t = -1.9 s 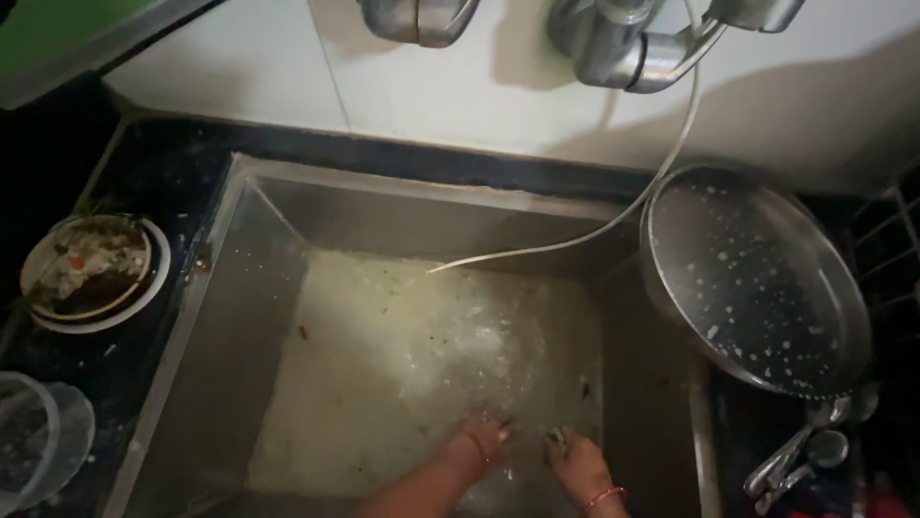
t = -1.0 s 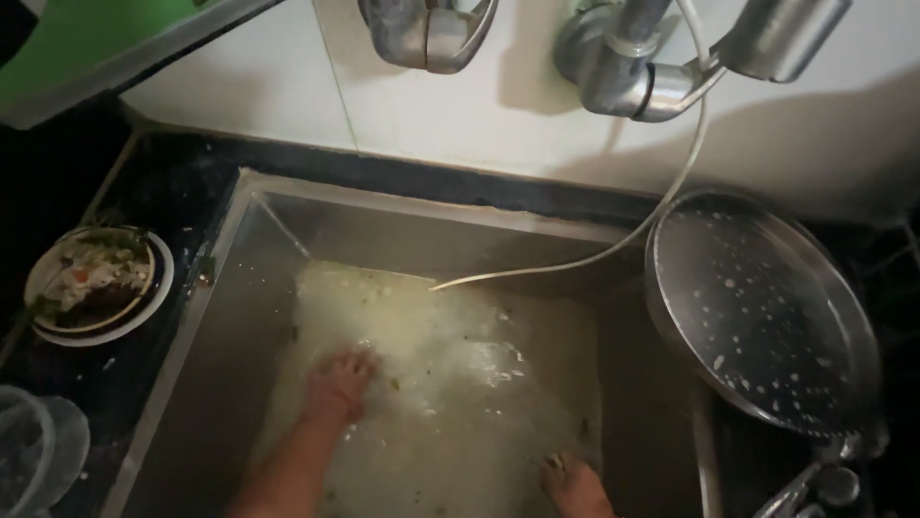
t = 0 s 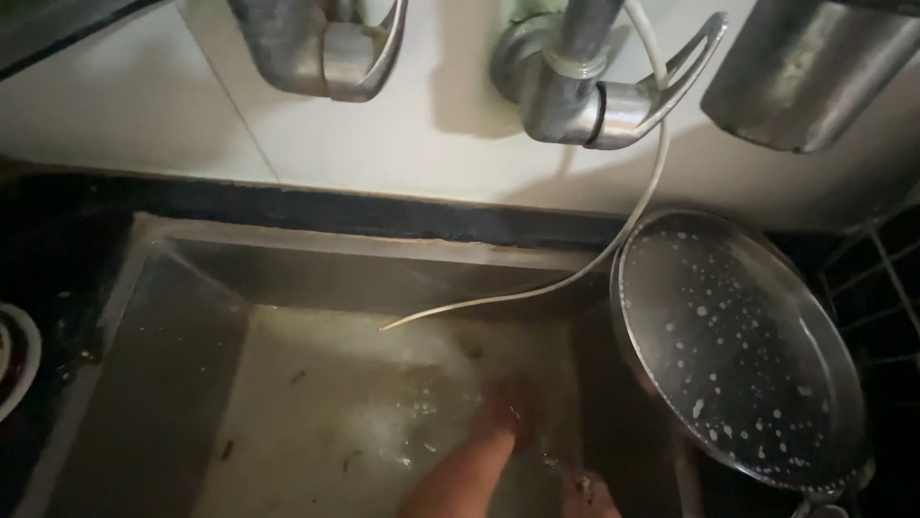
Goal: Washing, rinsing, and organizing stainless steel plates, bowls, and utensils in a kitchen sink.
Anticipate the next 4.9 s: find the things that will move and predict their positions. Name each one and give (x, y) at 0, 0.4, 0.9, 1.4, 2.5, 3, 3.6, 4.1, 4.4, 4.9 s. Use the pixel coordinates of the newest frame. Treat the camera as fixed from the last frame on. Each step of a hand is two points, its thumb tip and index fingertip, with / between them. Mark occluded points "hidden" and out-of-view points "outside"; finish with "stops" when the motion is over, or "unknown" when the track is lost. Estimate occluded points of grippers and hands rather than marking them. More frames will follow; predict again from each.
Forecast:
green scrub pad: (581, 485) (569, 472) (560, 474) (556, 466) (549, 456) (554, 462) (559, 441) (569, 502) hidden hidden
left hand: (531, 406)/(525, 392) (491, 500)/(495, 453) (343, 502)/(355, 425) (285, 462)/(267, 450) (296, 480)/(340, 446) (423, 430)/(437, 393) (315, 488)/(315, 471) outside/(256, 484) outside/(52, 512) outside
right hand: (570, 510)/(578, 498) (563, 476)/(562, 470) (552, 474)/(565, 464) (538, 472)/(566, 447) (538, 471)/(555, 444) (539, 473)/(550, 448) (552, 442)/(555, 424) (566, 516)/(549, 485) (788, 512)/(802, 509) (508, 429)/(498, 375)

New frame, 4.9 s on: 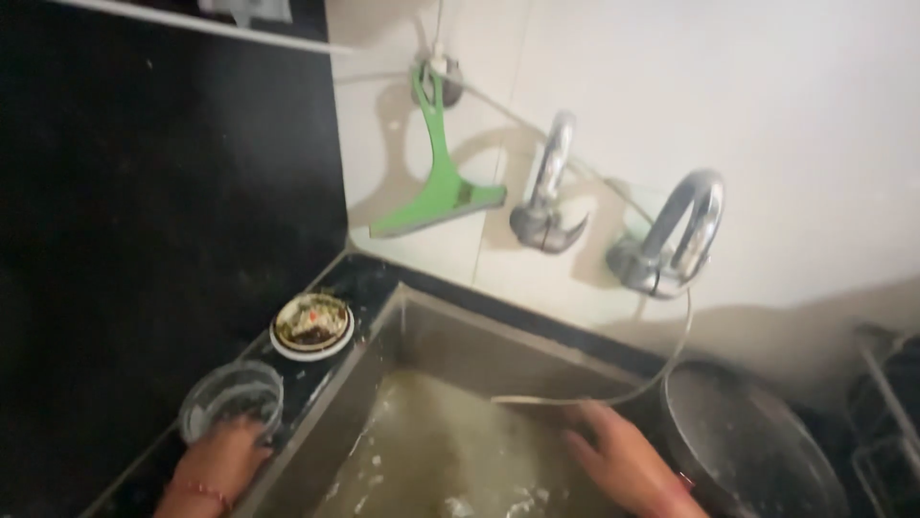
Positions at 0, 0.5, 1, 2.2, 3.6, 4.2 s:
clear plastic container: (233, 403) (409, 373) (487, 326) (469, 339) (484, 348) (475, 341)
chrome tap lever: (569, 233) (571, 237) (555, 249) stops
left hand: (266, 452)/(258, 438) (405, 423)/(412, 421) (486, 361)/(490, 361) (434, 333)/(448, 325) (446, 327)/(468, 338) (467, 387)/(472, 387)
right hand: (570, 440)/(568, 409) (601, 214)/(586, 219) (506, 261)/(499, 268) (471, 288)/(473, 286) (484, 296)/(474, 292) (518, 355)/(491, 342)

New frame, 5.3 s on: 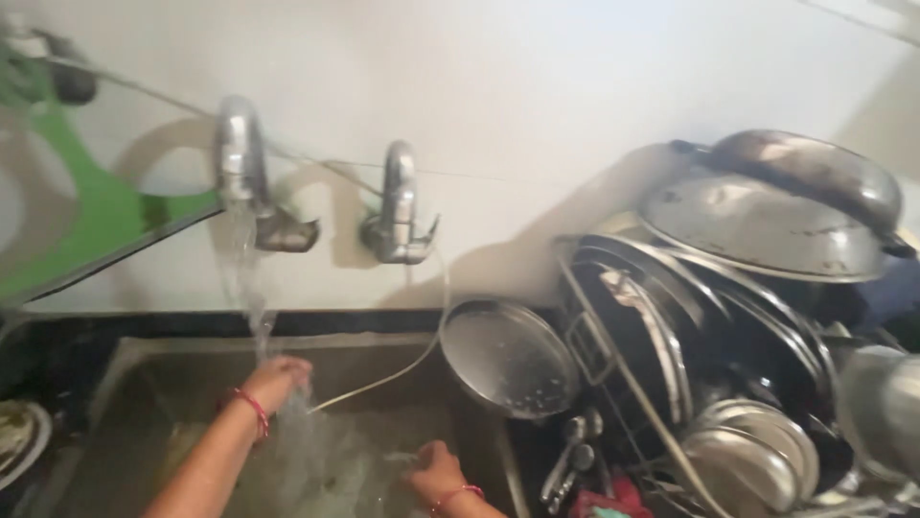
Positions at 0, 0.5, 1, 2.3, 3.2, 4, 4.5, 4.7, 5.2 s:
clear plastic container: (402, 478) (765, 357) (731, 353) stops
round rimmed steel plate: (509, 358) (544, 340) (540, 328) (41, 419) (135, 411) (231, 454) (91, 402) (158, 398) (238, 395)
left hand: (304, 368)/(309, 366) (452, 350)/(425, 350) (454, 353)/(441, 346) (96, 367)/(118, 313) (100, 390)/(128, 386) (286, 390)/(307, 386) (96, 403)/(143, 389) (188, 384)/(229, 372) (208, 402)/(259, 389)
right hand: (401, 472)/(423, 445) (841, 343)/(811, 336) (794, 320)/(843, 366) (259, 330)/(246, 307) (280, 512)/(222, 498) (245, 335)/(261, 344) (300, 370)/(333, 337) (266, 327)/(291, 286) (415, 312)/(411, 336)

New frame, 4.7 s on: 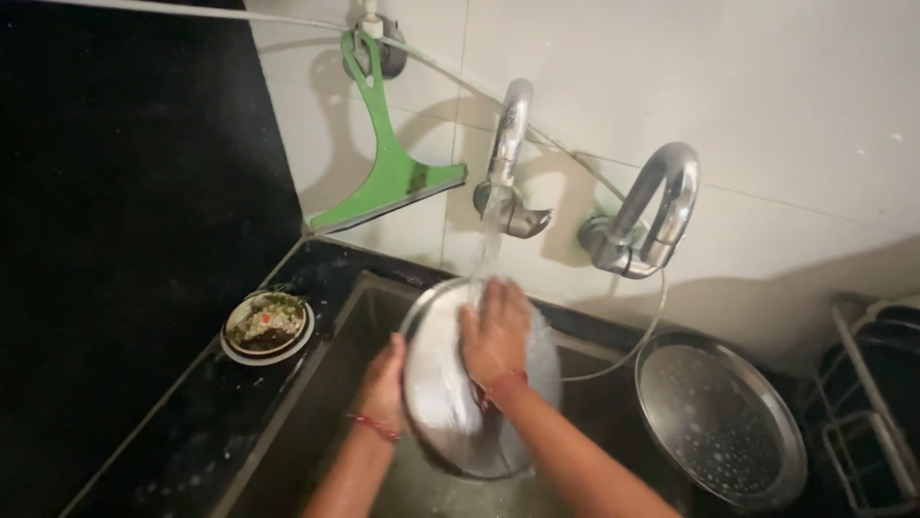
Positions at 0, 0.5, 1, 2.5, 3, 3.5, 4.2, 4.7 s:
round rimmed steel plate: (479, 377) (497, 388) (485, 392) outside outside outside outside outside
left hand: (395, 335)/(422, 335) (400, 354)/(435, 356) (415, 324)/(435, 331) (488, 334)/(487, 337) (460, 305)/(464, 313) (424, 298)/(433, 294) (430, 287)/(432, 293) (455, 304)/(460, 308)
right hand: (465, 309)/(494, 279) (595, 338)/(583, 360) (523, 448)/(528, 439) outside outside outside outside outside

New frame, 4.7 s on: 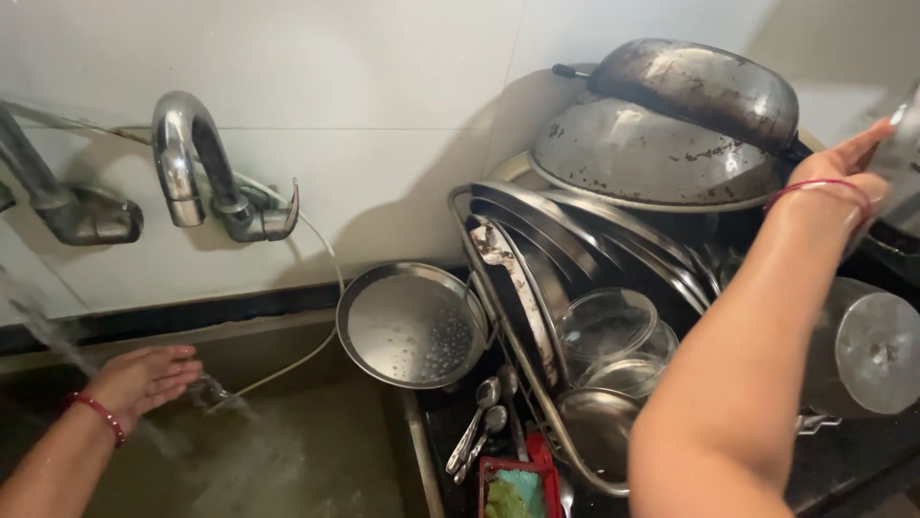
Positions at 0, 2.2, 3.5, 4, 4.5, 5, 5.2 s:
round rimmed steel plate: (903, 158) hidden (214, 444) (236, 406) (321, 339) (471, 220) outside
left hand: (172, 353)/(187, 352) (187, 354)/(249, 350) (56, 430)/(83, 454) (57, 478)/(80, 422) (170, 366)/(173, 351) unknown

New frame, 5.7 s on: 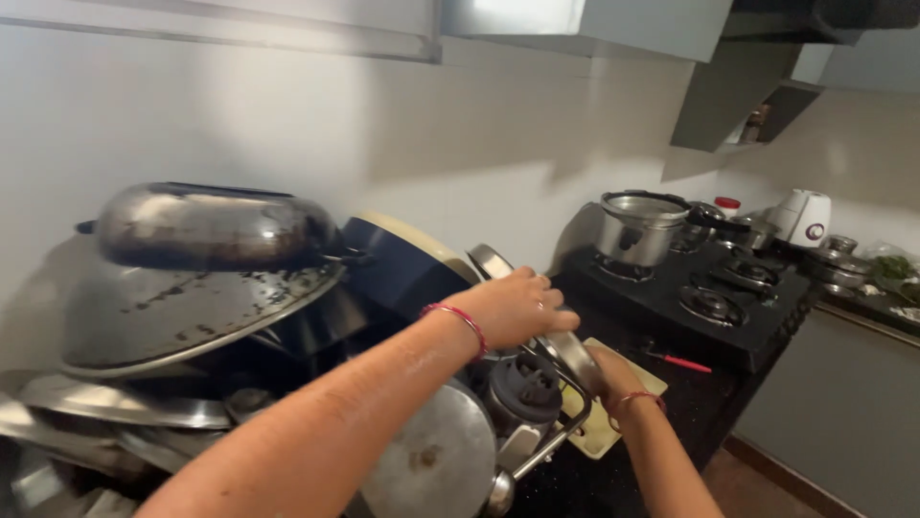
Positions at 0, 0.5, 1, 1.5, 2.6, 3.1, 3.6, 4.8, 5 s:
round rimmed steel plate: (538, 322) (538, 323) (546, 303) (535, 245) (488, 316) (491, 295) (481, 286) (501, 280) (490, 293)
steel mixer jar with white handle: (523, 393) (523, 393) (523, 393) (574, 366) (566, 361) (552, 383) (543, 385) hidden hidden
left hand: (544, 322)/(561, 326) (540, 316)/(560, 325) (538, 275)/(543, 268) (523, 225)/(534, 213) (487, 328)/(497, 325) (484, 316)/(503, 311) (467, 299)/(490, 289) outside/(12, 217) outside
right hand: (587, 348)/(573, 360) (579, 370)/(573, 374) (551, 429)/(547, 420) (598, 391)/(595, 384) (594, 346)/(592, 343) (526, 418)/(522, 411) (545, 377)/(547, 350) (472, 284)/(516, 238) (464, 294)/(509, 259)

